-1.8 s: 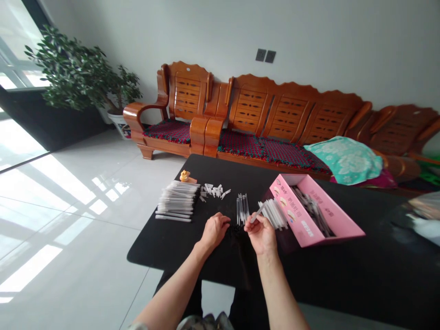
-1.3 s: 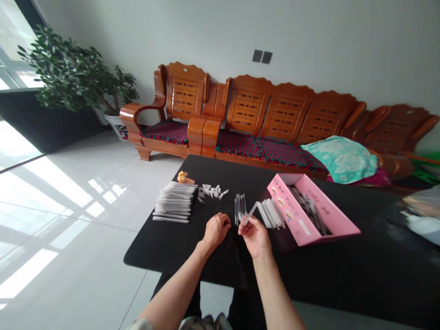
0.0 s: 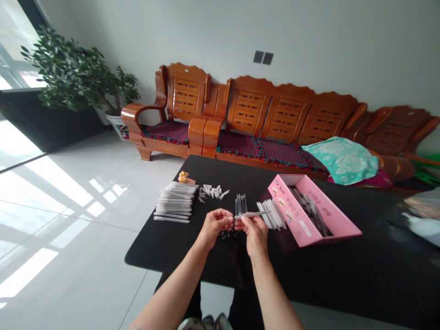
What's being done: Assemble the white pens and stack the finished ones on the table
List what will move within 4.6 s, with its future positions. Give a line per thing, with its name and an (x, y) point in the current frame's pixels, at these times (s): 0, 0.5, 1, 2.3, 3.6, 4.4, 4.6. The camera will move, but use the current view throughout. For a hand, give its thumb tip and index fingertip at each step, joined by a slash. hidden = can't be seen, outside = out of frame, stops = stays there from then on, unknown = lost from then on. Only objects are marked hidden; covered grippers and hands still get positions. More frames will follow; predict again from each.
white pen: (252, 214) (251, 216) (251, 215) (251, 216) (247, 228) (233, 217) (228, 216)
left hand: (233, 218)/(231, 218) (236, 219)/(232, 219) (233, 215)/(232, 226) (232, 214)/(232, 217) (211, 210)/(214, 203) (213, 202)/(214, 209) (213, 201)/(215, 207)
right hand: (242, 216)/(244, 215) (241, 216)/(243, 216) (242, 216)/(244, 216) (241, 216)/(244, 216) (245, 222)/(245, 225) (239, 223)/(237, 226) (236, 225)/(234, 229)

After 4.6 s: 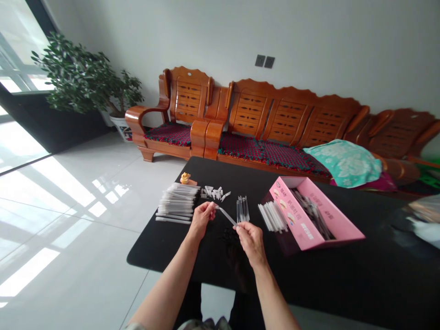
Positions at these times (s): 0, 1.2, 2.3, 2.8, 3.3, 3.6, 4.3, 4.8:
white pen: (230, 218) (227, 220) (223, 218) (221, 221) (222, 219) (186, 195) (181, 192) hidden
left hand: (215, 203)/(217, 209) (217, 203)/(218, 212) (214, 203)/(220, 210) (214, 203)/(219, 211) (212, 202)/(216, 206) (172, 186)/(173, 188) (168, 190)/(168, 187) (173, 194)/(172, 186)
right hand: (237, 227)/(235, 231) (234, 228)/(232, 232) (228, 222)/(224, 231) (226, 225)/(223, 237) (233, 221)/(227, 228) (237, 226)/(233, 230) (233, 228)/(230, 232) (266, 222)/(265, 223)

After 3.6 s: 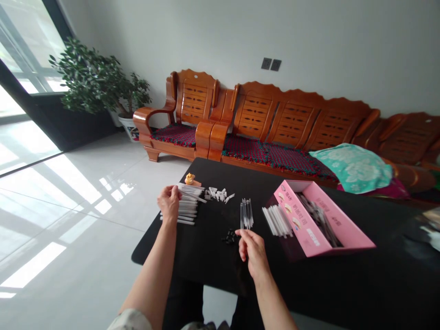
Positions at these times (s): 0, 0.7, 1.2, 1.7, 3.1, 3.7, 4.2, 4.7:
white pen: hidden hidden hidden (261, 214) (259, 202) (265, 202) stops
left hand: (178, 186)/(179, 188) (173, 190)/(174, 188) (178, 194)/(178, 187) (208, 211)/(214, 207) (235, 217)/(237, 208) (228, 210)/(230, 207) (227, 211)/(230, 209) (233, 209)/(235, 210)
right hand: (241, 228)/(237, 233) (238, 230)/(234, 234) (270, 226)/(269, 226) (265, 221)/(267, 221) (256, 205)/(255, 208) (260, 206)/(259, 209) (260, 206)/(260, 207) (264, 204)/(264, 205)

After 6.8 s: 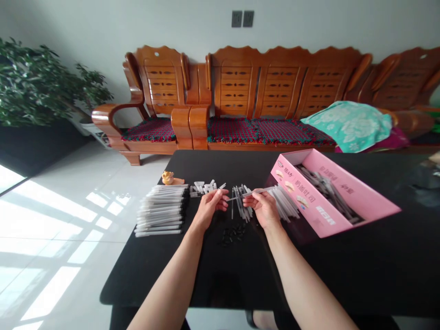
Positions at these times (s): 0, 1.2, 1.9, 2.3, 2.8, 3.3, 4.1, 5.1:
white pen: (258, 192) (243, 198) stops
left hand: (222, 191)/(228, 193) (231, 227)/(235, 224) (225, 199)/(226, 199) (221, 197)/(220, 196) (223, 201)/(222, 199) (225, 201)/(223, 200) (229, 199)/(226, 206) (230, 198)/(226, 206)
right hand: (254, 194)/(254, 192) (242, 203)/(240, 201) (239, 203)/(239, 201) (241, 201)/(238, 198) (242, 200)/(238, 197) stops

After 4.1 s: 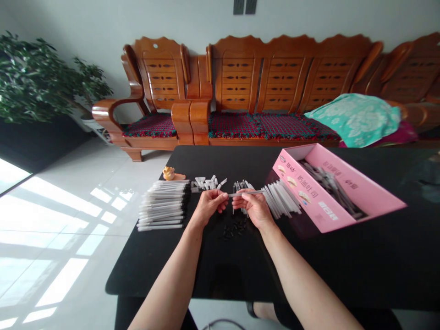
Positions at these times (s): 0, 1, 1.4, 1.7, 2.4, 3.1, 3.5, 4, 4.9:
white pen: (245, 192) (246, 192) (246, 192) (246, 192) (247, 193) (243, 196) (239, 197) (229, 199) (229, 197)
white pen cap: hidden hidden hidden hidden hidden (211, 196) (217, 185) (215, 188) (220, 188)
left hand: (230, 194)/(227, 201) (231, 194)/(227, 201) (228, 191)/(227, 201) (229, 192)/(228, 199) (212, 189)/(214, 182) (214, 198)/(213, 191) (222, 191)/(220, 184) (218, 188)/(217, 182) (222, 187)/(224, 185)
right hand: (243, 195)/(240, 192) (244, 193)/(240, 192) (244, 193)/(240, 192) (244, 192)/(240, 192) (247, 191)/(244, 196) (241, 196)/(239, 200) (241, 194)/(233, 196) (232, 202)/(227, 200) (233, 201)/(231, 207)

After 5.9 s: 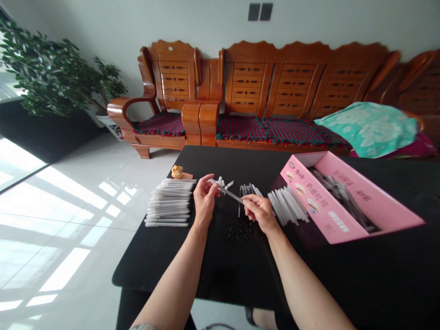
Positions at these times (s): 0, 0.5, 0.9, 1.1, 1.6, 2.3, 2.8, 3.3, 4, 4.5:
white pen: (229, 192) (173, 176) (176, 181) hidden hidden hidden hidden hidden hidden hidden
white pen barrel: hidden hidden hidden hidden hidden (265, 187) (254, 194) (253, 194) (264, 190) (273, 190)
thin pen refill: (239, 205) (239, 205) (239, 205) (239, 205) (239, 205) (239, 205) (239, 205) (239, 205) (231, 185) (241, 198)
left hand: (218, 183)/(215, 175) (164, 171)/(158, 168) (167, 177)/(165, 176) (166, 177)/(163, 177) (208, 183)/(210, 179) (229, 200)/(230, 198) (226, 193)/(226, 190) (238, 201)/(237, 200) (226, 195)/(227, 197) (232, 201)/(233, 203)
right hand: (245, 200)/(240, 201) (244, 201)/(241, 203) (244, 202)/(240, 204) (244, 202)/(240, 204) (267, 196)/(265, 195) (266, 194)/(266, 196) (255, 192)/(255, 195) (253, 195)/(254, 196) (259, 194)/(261, 191) (271, 190)/(273, 189)

